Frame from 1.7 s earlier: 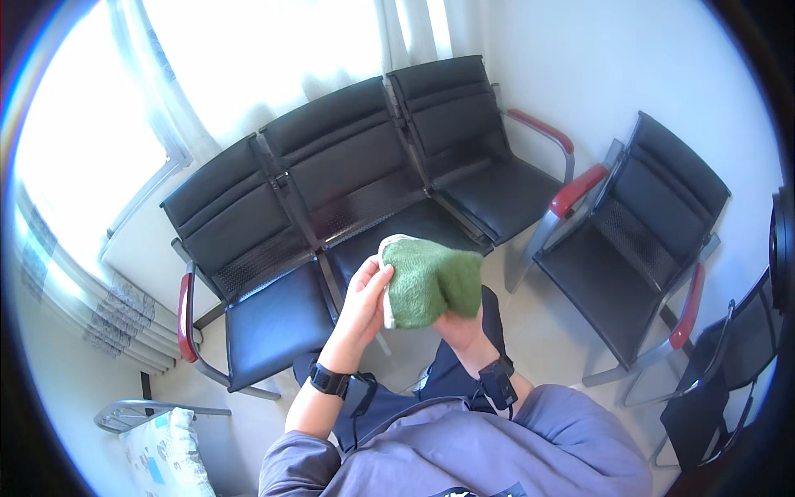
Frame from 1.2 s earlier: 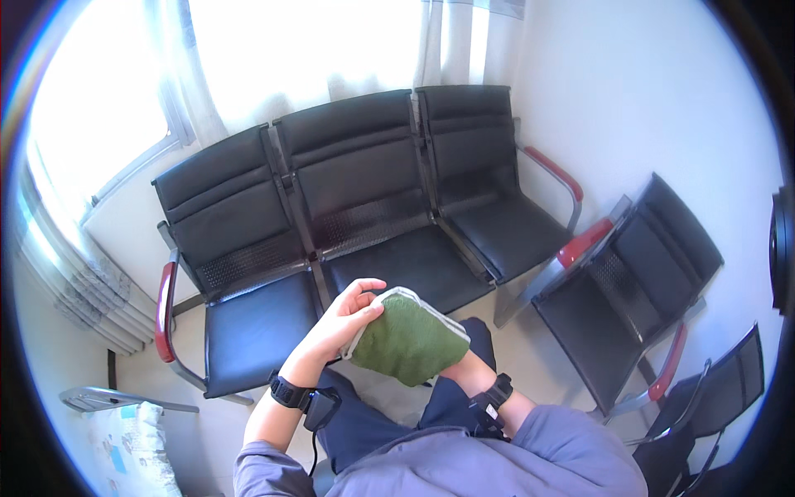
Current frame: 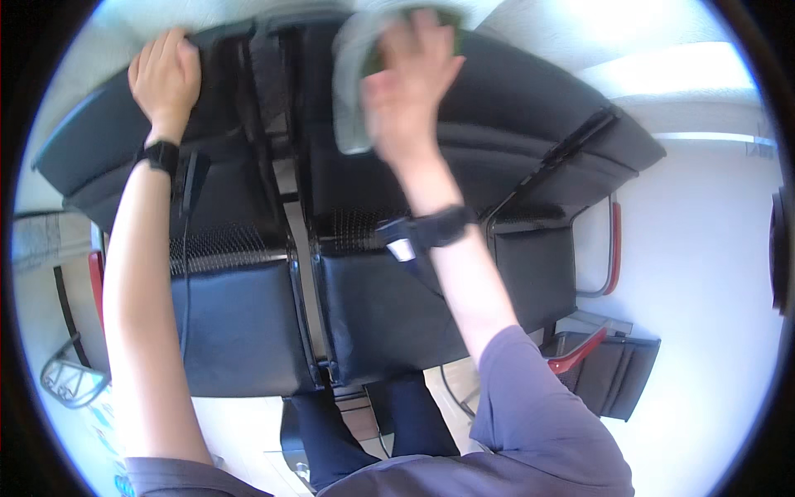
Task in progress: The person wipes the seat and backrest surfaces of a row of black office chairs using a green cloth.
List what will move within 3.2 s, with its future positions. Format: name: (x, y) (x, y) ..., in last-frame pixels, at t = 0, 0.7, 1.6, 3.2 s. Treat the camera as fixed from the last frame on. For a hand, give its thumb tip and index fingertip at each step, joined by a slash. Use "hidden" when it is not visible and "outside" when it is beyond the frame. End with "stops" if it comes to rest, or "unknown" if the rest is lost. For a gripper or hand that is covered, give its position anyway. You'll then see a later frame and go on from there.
green cloth with white trim: (379, 62) (491, 85) (425, 134) (464, 173)
left hand: (183, 40)/(184, 27) (167, 65)/(163, 53) (177, 55)/(175, 41) (170, 52)/(169, 37)
right hand: (373, 74)/(382, 29) (455, 94)/(501, 63) (414, 124)/(460, 139) (439, 170)/(460, 172)

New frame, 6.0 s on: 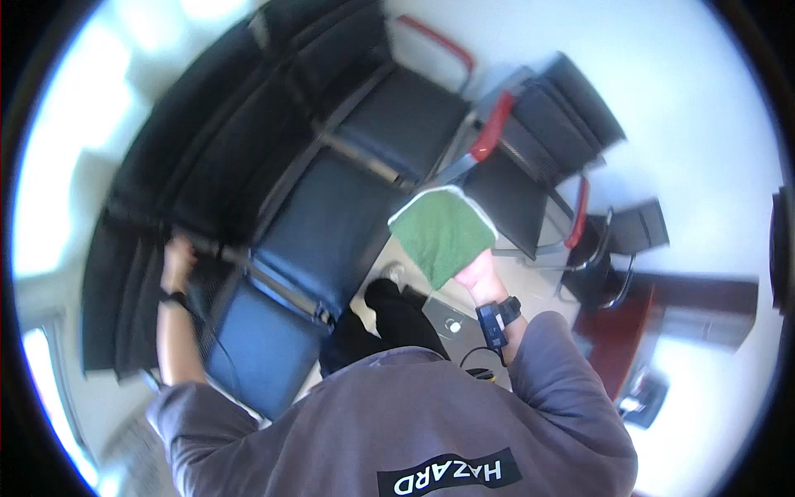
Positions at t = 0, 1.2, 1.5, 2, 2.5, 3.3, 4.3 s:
green cloth with white trim: (442, 232) (509, 243) (513, 233) (517, 171) (512, 154) (517, 163) (447, 221)
left hand: (185, 241)/(189, 248) (456, 197)/(454, 203) (347, 260)/(347, 267) (358, 271)/(360, 277) (363, 271)/(366, 274) (420, 314)/(423, 314) (442, 236)/(430, 227)
right hand: (467, 219)/(445, 214) (546, 244)/(523, 226) (542, 229)/(520, 215) (543, 162)/(521, 153) (535, 143)/(512, 137) (526, 144)/(512, 147) (433, 189)/(432, 207)

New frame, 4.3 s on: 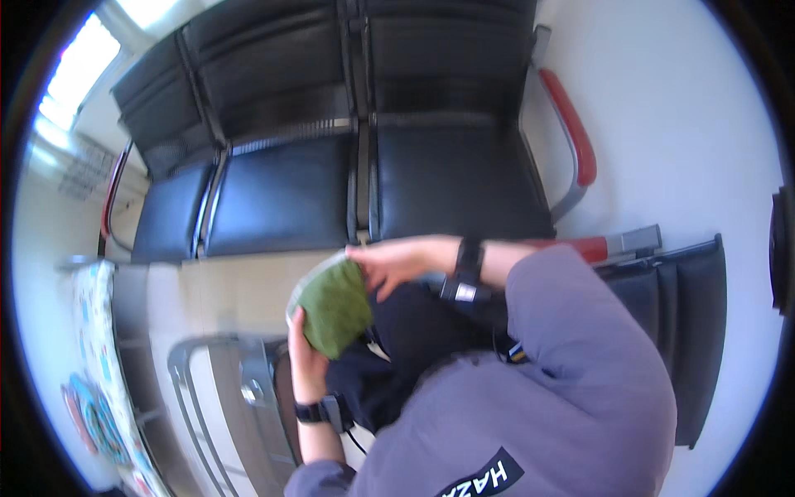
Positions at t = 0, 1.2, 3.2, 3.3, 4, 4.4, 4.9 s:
green cloth with white trim: (332, 304) (368, 209) (406, 179) (387, 182) (410, 128) (508, 156) (456, 151)
left hand: (297, 304)/(314, 289) (373, 226)/(360, 210) (419, 197)/(417, 172) (401, 196)/(391, 173) (430, 134)/(421, 128) (522, 176)/(527, 165) (462, 171)/(467, 152)
right hand: (349, 248)/(344, 276) (535, 233)/(544, 243) (554, 225)/(559, 237) (552, 225)/(558, 236) (551, 243)/(557, 248) (550, 244)/(555, 249) (551, 235)/(556, 243)

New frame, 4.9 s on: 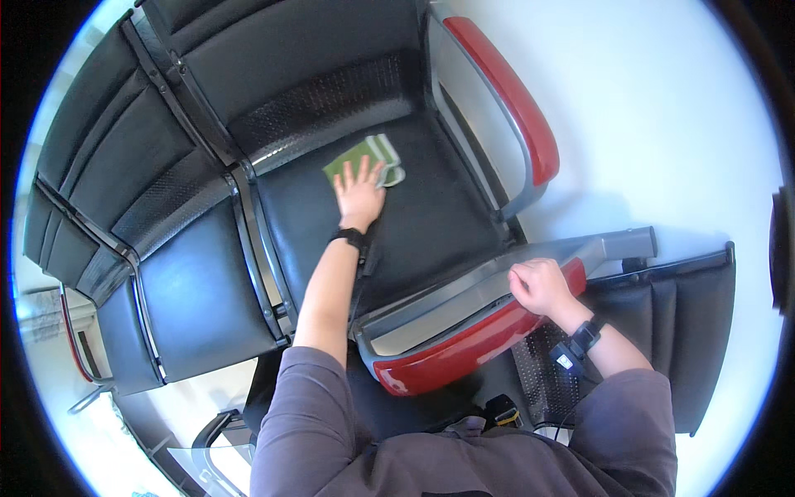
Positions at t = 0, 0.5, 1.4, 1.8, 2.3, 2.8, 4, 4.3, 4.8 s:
green cloth with white trim: (364, 163) (283, 208) (464, 209) (384, 250) (250, 383) (249, 430) (308, 424) (332, 437) (339, 427)
left hand: (379, 186)/(379, 159) (312, 212)/(297, 197) (465, 237)/(475, 228) (385, 268)/(393, 255) (228, 394)/(239, 371) (235, 456)/(231, 432) (266, 433)/(273, 407) (283, 455)/(278, 430) (304, 443)/(289, 417)
right hand: (512, 273)/(521, 278) (507, 272)/(516, 278) (513, 270)/(522, 276) (515, 251)/(523, 256) (520, 232)/(523, 235) (293, 405)/(283, 397) (303, 393)/(280, 414) (340, 408)/(321, 422) (313, 405)/(303, 416)

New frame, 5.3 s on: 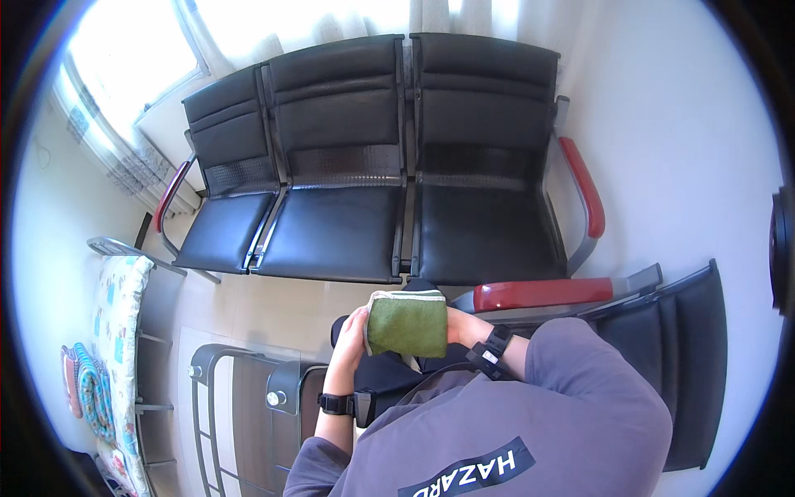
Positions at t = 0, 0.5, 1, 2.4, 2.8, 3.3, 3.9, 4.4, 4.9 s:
green cloth with white trim: (407, 324) (407, 334) (384, 279) (456, 60) (555, 81) (448, 76) (514, 82) (504, 81) (505, 83)
left hand: (365, 305)/(375, 301) (379, 319)/(383, 314) (367, 250)/(374, 247) (374, 50)/(371, 50) stops
right hand: (412, 302)/(399, 313) (410, 318)/(395, 329) (393, 265)/(376, 270) (439, 65)/(446, 49) (554, 75)/(562, 75) (437, 79)/(450, 68) (510, 78)/(529, 80) (505, 78)/(513, 82) (489, 74)/(508, 85)

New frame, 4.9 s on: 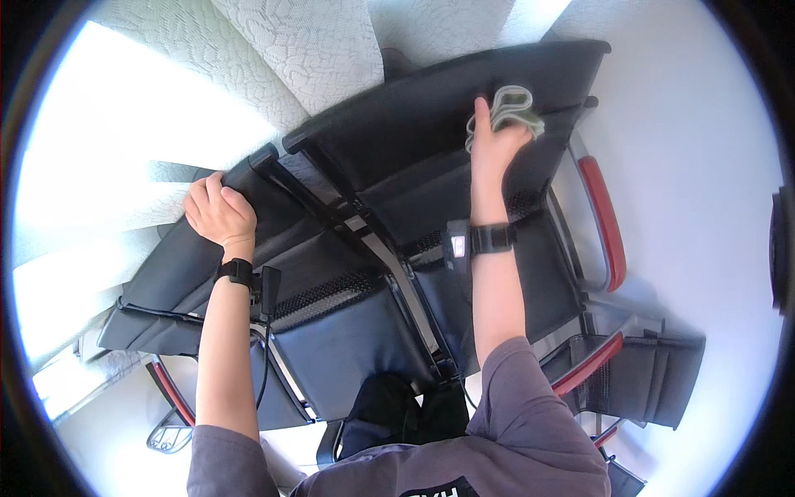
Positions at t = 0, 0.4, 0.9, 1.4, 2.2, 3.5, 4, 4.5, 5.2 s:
green cloth with white trim: (509, 117) (523, 177) (485, 280) (486, 271) (491, 320) (563, 401) (573, 406) (579, 416) (560, 417)
left hand: (228, 181)/(221, 169) (231, 178)/(223, 165) (226, 176)/(219, 163) (226, 177)/(220, 161) (230, 168)/(221, 156) (540, 378)/(553, 366) (577, 428)/(602, 381) (569, 437)/(605, 380) (537, 418)/(554, 352)
right hand: (474, 102)/(509, 109) (515, 194)/(518, 183) (497, 298)/(501, 260) (507, 283)/(505, 263) (507, 323)/(505, 307) (600, 412)/(615, 378) (588, 394)/(597, 382) (611, 405)/(616, 395) (608, 405)/(627, 393)

